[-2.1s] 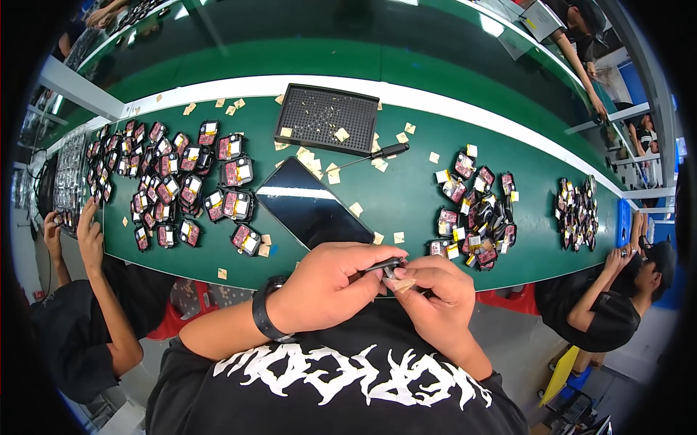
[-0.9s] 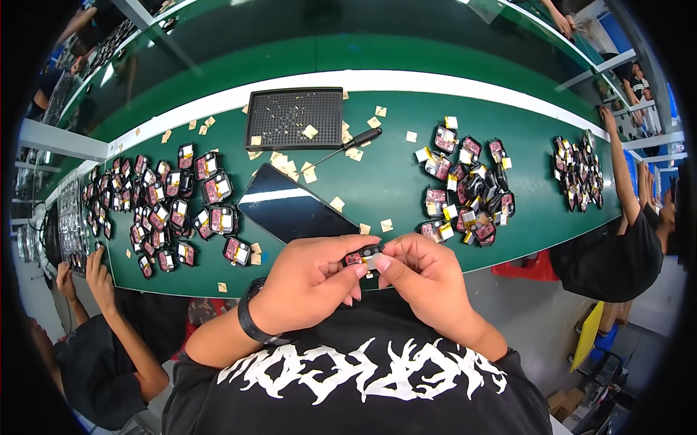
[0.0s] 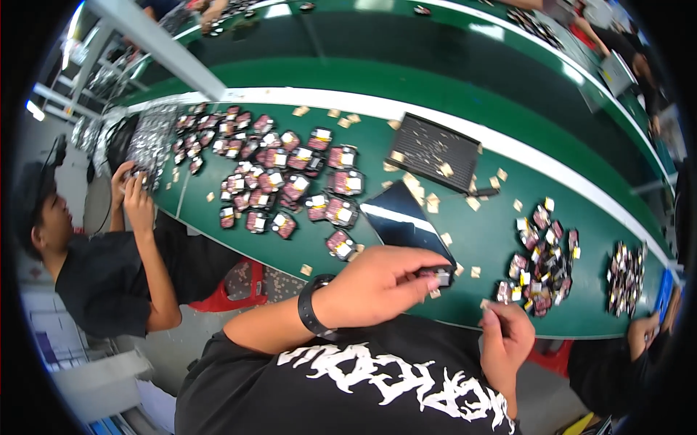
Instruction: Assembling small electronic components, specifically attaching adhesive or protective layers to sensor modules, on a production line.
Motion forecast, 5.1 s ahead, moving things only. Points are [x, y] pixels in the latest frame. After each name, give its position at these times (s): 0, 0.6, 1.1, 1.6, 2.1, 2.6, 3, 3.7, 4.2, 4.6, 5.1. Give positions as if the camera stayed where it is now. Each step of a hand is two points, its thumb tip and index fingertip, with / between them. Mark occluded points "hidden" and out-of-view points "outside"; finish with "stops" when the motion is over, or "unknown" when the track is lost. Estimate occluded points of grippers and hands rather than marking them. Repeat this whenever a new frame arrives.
black module with red circuit board: [436, 276] [240, 155] hidden hidden hidden hidden hidden hidden hidden hidden hidden
black module with red circuit board: [507, 291] [503, 280] [485, 314] [506, 301] [510, 307] [504, 309] [501, 309] [479, 305] [460, 297] stops
metal tweezers: hidden hidden [481, 350] [518, 327] [512, 317] [506, 319] [504, 330] hidden hidden hidden hidden
tan adhesive backing paper: [486, 304] [485, 301] [475, 339] hidden hidden hidden hidden hidden hidden hidden hidden
tan adhesive backing paper: hidden hidden hidden hidden hidden [506, 311] [506, 319] [518, 310] [492, 300] stops
left hand: [429, 279]/[442, 259] [243, 154]/[234, 146] [485, 302]/[498, 291] [497, 312]/[514, 289] [494, 312]/[515, 295] [494, 315]/[510, 295] [493, 318]/[508, 298] [466, 318]/[488, 291] [451, 306]/[469, 286] [451, 302]/[466, 286] [459, 299]/[469, 288]
right hand: [484, 316]/[489, 309] [505, 307]/[505, 284] [498, 323]/[501, 311] [516, 338]/[523, 330] [505, 329]/[511, 326] [497, 327]/[504, 326] [499, 337]/[511, 328] [497, 319]/[496, 320] [473, 316]/[477, 310] stops

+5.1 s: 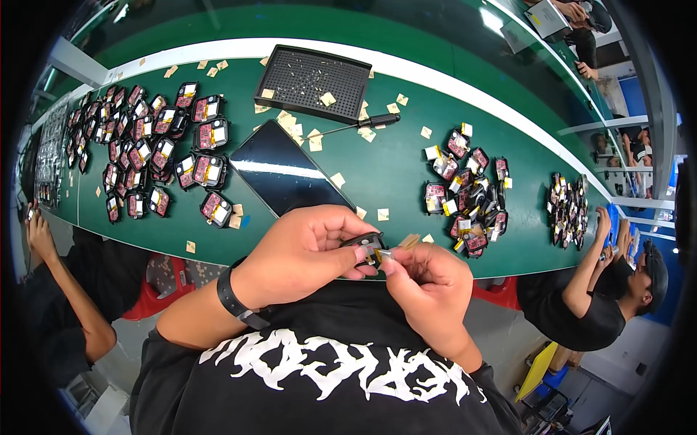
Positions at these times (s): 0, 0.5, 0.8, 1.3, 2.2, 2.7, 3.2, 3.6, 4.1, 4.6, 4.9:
black module with red circuit board: [365, 247] [367, 242] [370, 248] [364, 248] [347, 252] [352, 266] [348, 273] [344, 277] [342, 280] [342, 283] [341, 289]
metal tweezers: hidden hidden hidden hidden hidden hidden hidden hidden [366, 318] [347, 311] [344, 319]
tan adhesive backing paper: [409, 241] [397, 243] [404, 241] [415, 237] [400, 262] [408, 314] [411, 295] [415, 323] hidden hidden hidden
left hand: [365, 251]/[377, 236] [363, 255]/[379, 234] [361, 261]/[382, 237] [362, 255]/[376, 236] [359, 254]/[365, 243] [325, 281]/[369, 244] [323, 292]/[368, 246] [322, 293]/[367, 248] [316, 298]/[361, 251] [309, 296]/[357, 252] [313, 299]/[361, 258]
right hand: [385, 265]/[388, 259] [379, 257]/[383, 252] [387, 253]/[397, 246] [386, 248]/[382, 246] [383, 272]/[384, 264] [372, 319]/[391, 308] [378, 301]/[396, 294] [376, 314]/[399, 314] [380, 315]/[384, 303] [378, 316]/[372, 302] [378, 322]/[368, 309]

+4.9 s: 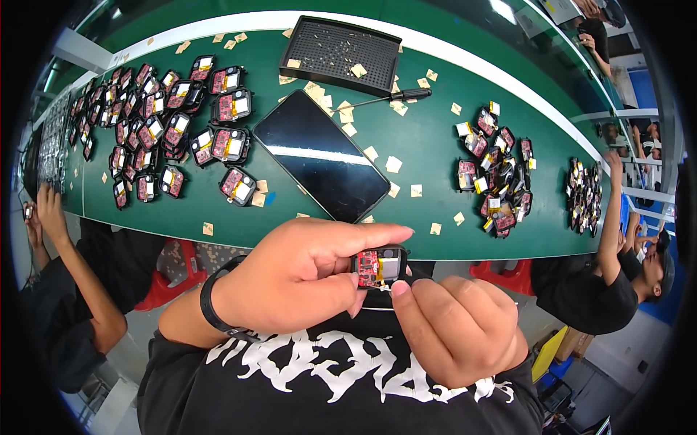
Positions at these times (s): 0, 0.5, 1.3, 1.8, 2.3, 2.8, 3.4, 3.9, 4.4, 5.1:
black module with red circuit board: [380, 268] [374, 276] [364, 256] [368, 266] [358, 253] [153, 143] [100, 177] hidden hidden [105, 141]
black module with red circuit board: hidden hidden hidden hidden hidden hidden hidden hidden [515, 223] [527, 204]
metal tweezers: [383, 300] [379, 307] [377, 295] [368, 295] [361, 279] hidden hidden hidden hidden hidden
left hand: [349, 280]/[401, 234] [344, 292]/[400, 247] [334, 272]/[381, 216] [323, 273]/[383, 222] [330, 269]/[377, 220] [151, 177]/[146, 152] [100, 178]/[97, 169] [101, 163]/[88, 158] unknown
right hand: [418, 302]/[411, 288] [417, 307]/[403, 292] [413, 297]/[409, 284] [404, 291]/[402, 285] [399, 287]/[387, 268] [529, 211]/[531, 209] [537, 209]/[539, 207] [529, 217]/[534, 219] [515, 213]/[523, 217] [519, 201]/[532, 203]

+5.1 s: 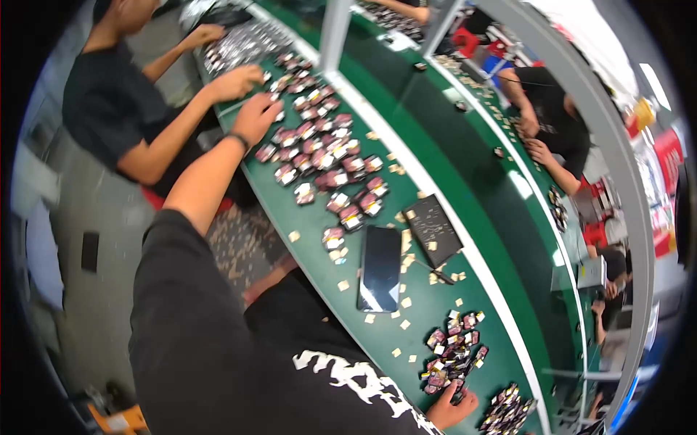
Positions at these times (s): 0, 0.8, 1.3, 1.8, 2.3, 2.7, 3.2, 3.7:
black module with red circuit board: [457, 391] [467, 401] [466, 405] [350, 295] [354, 289] [384, 323] [393, 355] [381, 333]
metal tweezers: hidden hidden hidden hidden [364, 320] [390, 354] [395, 375] [383, 362]
left hand: [283, 106]/[277, 109] [274, 112]/[275, 110] [253, 121]/[257, 105] [331, 297]/[364, 284] [350, 293]/[366, 281] [377, 327]/[391, 316] [387, 356]/[397, 347] [379, 333]/[388, 323]
right hand: [454, 386]/[462, 393] [465, 391]/[468, 397] [466, 403]/[472, 407] [349, 299]/[365, 298] [363, 329]/[367, 329] [380, 360]/[387, 362] [385, 378]/[389, 381] [371, 366]/[392, 357]

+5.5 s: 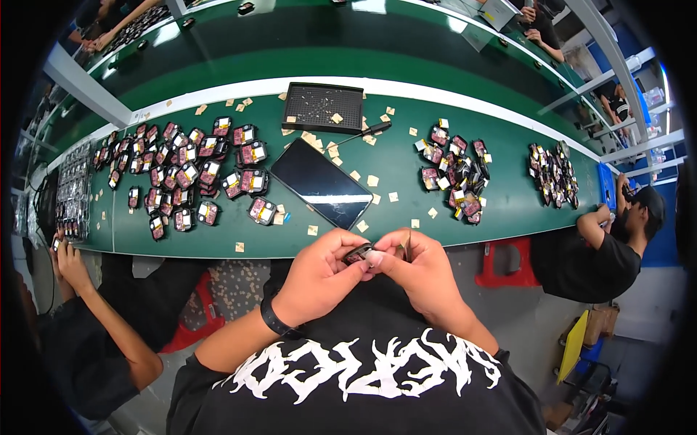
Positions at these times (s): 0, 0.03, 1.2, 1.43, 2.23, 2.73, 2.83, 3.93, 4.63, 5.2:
black module with red circuit board: [358, 254] [359, 253] [207, 191] [159, 175] hidden hidden hidden hidden hidden hidden
black module with red circuit board: hidden hidden [478, 213] [480, 214] [438, 205] [383, 213] [379, 216] [378, 228] [380, 228] [386, 228]
left hand: [365, 265]/[368, 248] [365, 265]/[367, 248] [201, 194]/[200, 181] [157, 178]/[153, 170] [385, 232]/[386, 181] [393, 231]/[394, 210] [387, 223]/[391, 211] [381, 236]/[387, 222] [381, 237]/[391, 227] [380, 234]/[394, 221]
right hand: [376, 254]/[376, 247] [379, 253]/[377, 247] [467, 218]/[483, 196] [470, 220]/[484, 202] [440, 208]/[441, 200] [404, 218]/[399, 216] [405, 223]/[395, 218] [393, 240]/[398, 242] [416, 234]/[419, 228] [392, 245]/[404, 240]

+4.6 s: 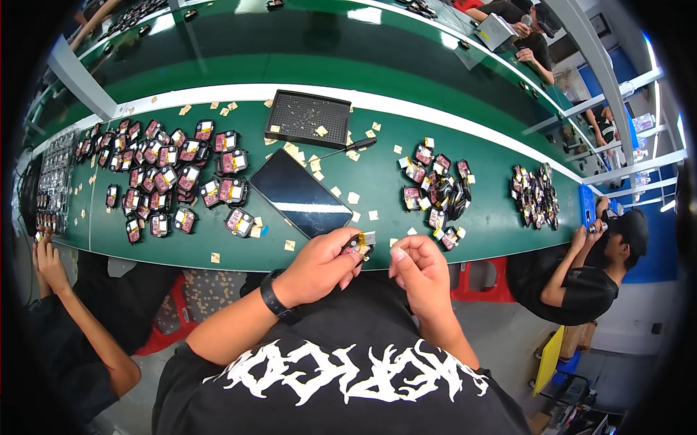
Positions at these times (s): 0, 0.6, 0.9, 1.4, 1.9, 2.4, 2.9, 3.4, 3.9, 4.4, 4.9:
black module with red circuit board: [357, 246] [363, 247] [364, 246] [364, 245] [367, 245] [365, 244] [366, 241] [371, 242] [365, 240] stops
tan adhesive backing paper: hidden hidden hidden hidden hidden [373, 247] [378, 248] [383, 248] [388, 249] [377, 266] [389, 271]
right hand: [394, 254]/[397, 248] [369, 264]/[381, 259] [370, 264]/[385, 261] [376, 265]/[392, 264] [371, 260]/[387, 259] [379, 258]/[392, 257] [377, 258]/[386, 240] [384, 253]/[384, 252] [394, 248]/[388, 246] [380, 265]/[380, 253] [386, 252]/[385, 241]

